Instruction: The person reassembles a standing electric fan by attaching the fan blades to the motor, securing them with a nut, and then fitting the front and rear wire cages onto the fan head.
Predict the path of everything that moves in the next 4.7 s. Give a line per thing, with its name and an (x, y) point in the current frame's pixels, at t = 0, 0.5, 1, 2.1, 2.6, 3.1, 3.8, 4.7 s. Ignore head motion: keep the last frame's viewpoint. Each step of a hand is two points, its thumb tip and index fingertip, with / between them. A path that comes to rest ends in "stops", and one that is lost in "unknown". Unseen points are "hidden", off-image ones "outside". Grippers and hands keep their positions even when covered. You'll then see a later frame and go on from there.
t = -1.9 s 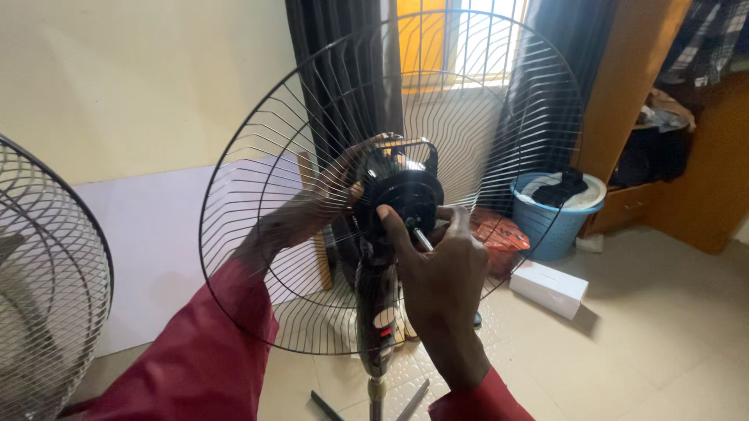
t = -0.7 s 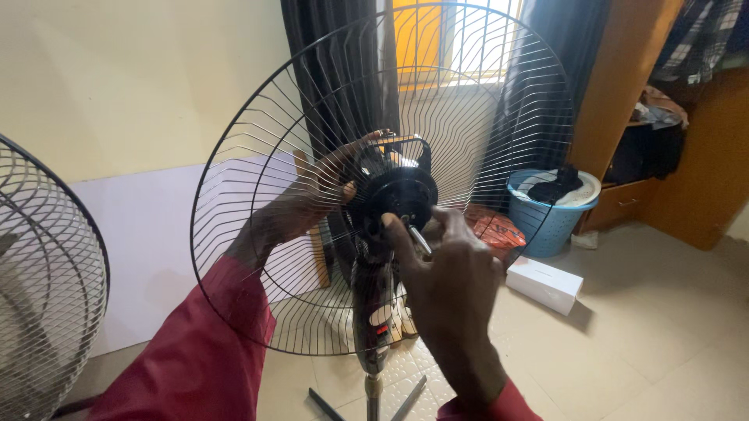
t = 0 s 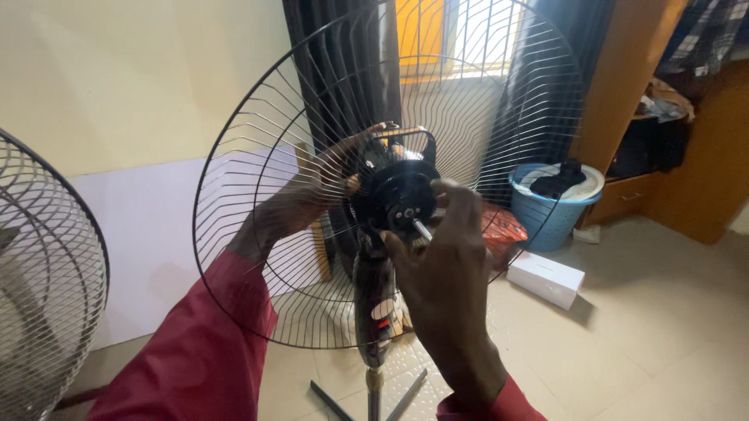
right hand: (380, 221)/(432, 207) (401, 238)/(473, 190) (376, 243)/(472, 133) (398, 192)/(436, 196) (434, 181)/(435, 197) (388, 238)/(429, 190) (387, 210)/(430, 211) (435, 181)/(408, 203)

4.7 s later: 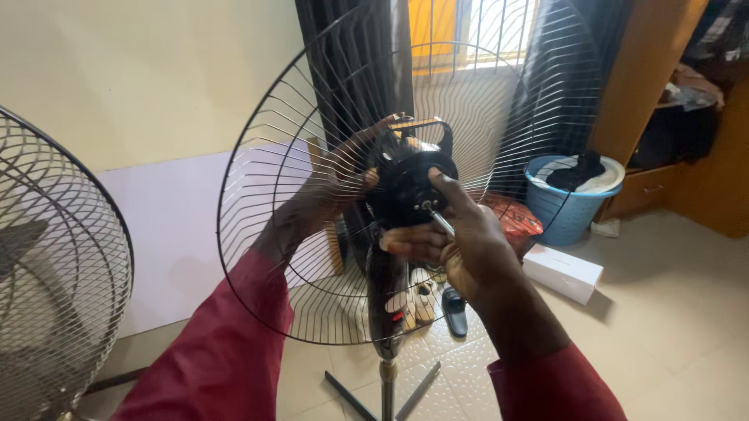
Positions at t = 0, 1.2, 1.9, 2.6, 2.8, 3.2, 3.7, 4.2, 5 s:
left hand: (377, 179)/(393, 124) (376, 179)/(389, 128) (365, 182)/(375, 141) (351, 223)/(363, 198) (370, 299)/(364, 245) (385, 325)/(363, 276) (386, 301)/(363, 277) outside outside
right hand: (441, 172)/(414, 194) (394, 210)/(424, 181) (388, 208)/(433, 176) (475, 207)/(486, 200) (515, 267)/(536, 253) (498, 285)/(497, 274) (486, 319)/(488, 304) outside outside

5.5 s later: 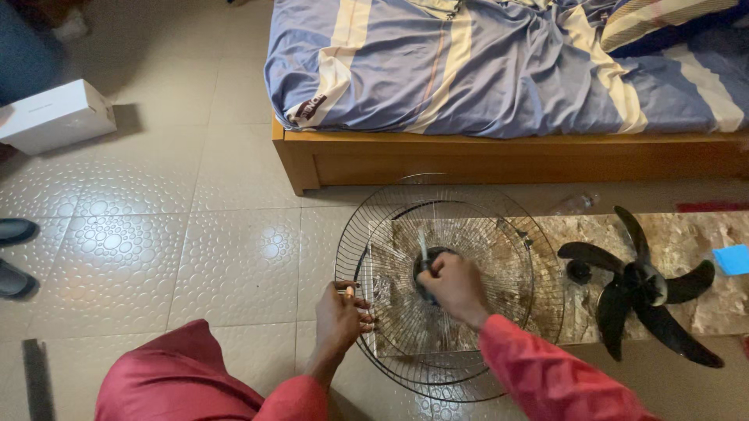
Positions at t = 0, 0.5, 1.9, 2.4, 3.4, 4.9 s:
front wire fan cage: (448, 287) (431, 282) (426, 298) stops
black-handled screwdriver: (426, 264) (560, 277) (543, 284) stops
round black cage center cap: (438, 274) (425, 274) (424, 297) (421, 298) stops
left hand: (353, 294)/(355, 284) (330, 285)/(337, 275) (333, 288)/(336, 276) (331, 286)/(336, 275) (328, 285)/(331, 274) (327, 287)/(330, 273)
right hand: (428, 273)/(437, 277) (557, 271)/(566, 281) (402, 271)/(409, 268) (403, 268)/(408, 259) (445, 276)/(457, 292) (444, 273)/(454, 279)

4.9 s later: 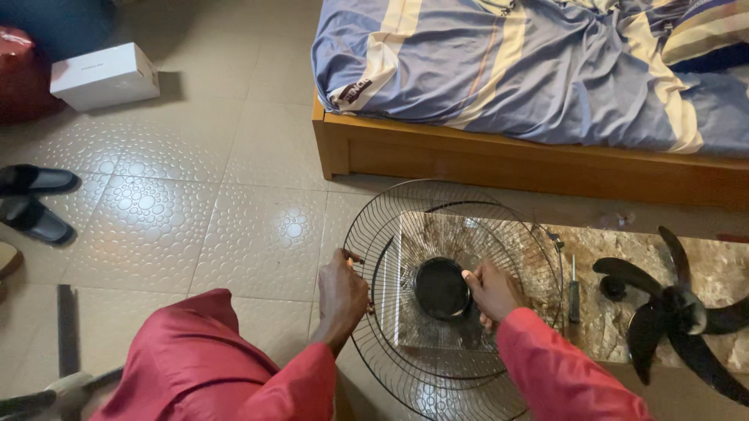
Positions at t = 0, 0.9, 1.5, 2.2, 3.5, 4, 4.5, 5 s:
right hand: (468, 272)/(477, 280) (471, 281)/(478, 276) (560, 252)/(583, 240) (481, 310)/(471, 284) (440, 330)/(444, 327) (437, 326)/(443, 321) (440, 332)/(438, 326) (447, 328)/(439, 319)

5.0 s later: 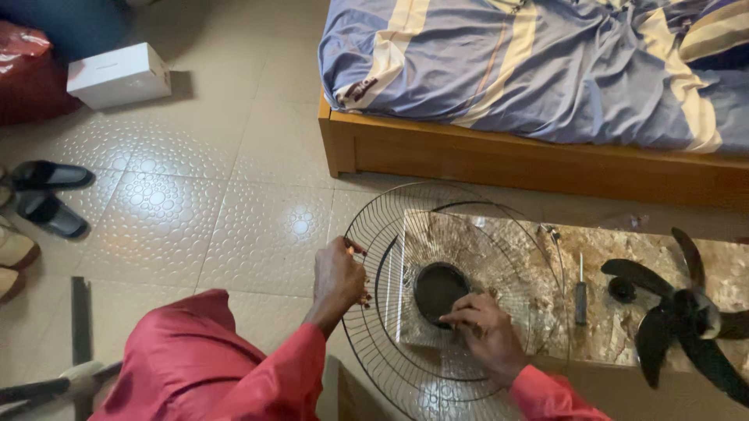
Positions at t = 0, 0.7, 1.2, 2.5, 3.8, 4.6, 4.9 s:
front wire fan cage: (446, 296) (469, 283) (474, 239) (424, 280) (449, 240) (433, 267) (431, 258)
round black cage center cap: (442, 294) (467, 281) (461, 232) (424, 277) (440, 238) (432, 267) (425, 251)
left hand: (351, 268)/(358, 255) (349, 271)/(359, 269) (378, 272)/(358, 218) (420, 299)/(421, 249) (433, 270)/(447, 218) (316, 219)/(330, 223) (320, 236)/(330, 237)
right hand: (452, 329)/(445, 320) (590, 229)/(552, 202) (614, 205)/(586, 173) (525, 207)/(515, 198) (481, 226)/(441, 222) (479, 227)/(454, 237) (585, 219)/(578, 222)

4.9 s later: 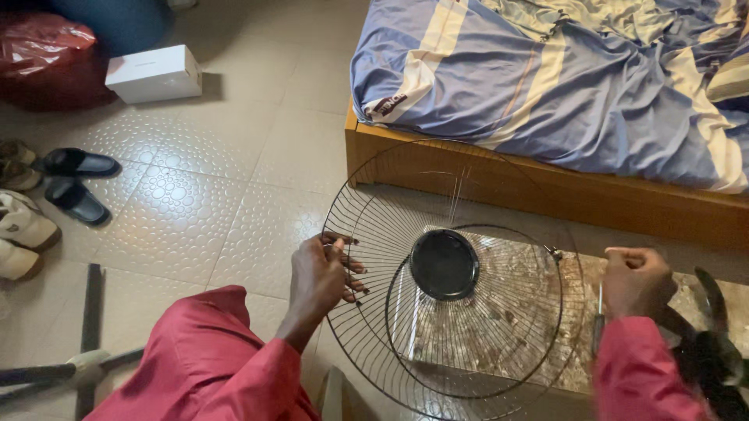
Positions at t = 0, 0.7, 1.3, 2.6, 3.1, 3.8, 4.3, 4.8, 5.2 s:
front wire fan cage: (448, 271) (447, 282) (449, 284) (446, 286) (426, 257) (400, 171) (290, 105) (101, 80) (48, 88)
round black cage center cap: (444, 264) (442, 276) (444, 279) hidden (343, 332) (343, 332) (343, 332) hidden hidden
left hand: (341, 241)/(350, 242) (364, 270)/(363, 258) (370, 271)/(369, 264) (357, 286)/(358, 272) (317, 249)/(327, 248) (353, 277)/(320, 205) (203, 207)/(229, 202) outside/(6, 222) (134, 266)/(150, 246)
right hand: (602, 246)/(595, 249) (474, 275)/(476, 275) (470, 273)/(477, 278) (471, 280)/(477, 280) (551, 231)/(572, 217) (532, 167)/(519, 152) (405, 123)/(415, 90) (317, 131)/(330, 104) (164, 81)/(225, 51)

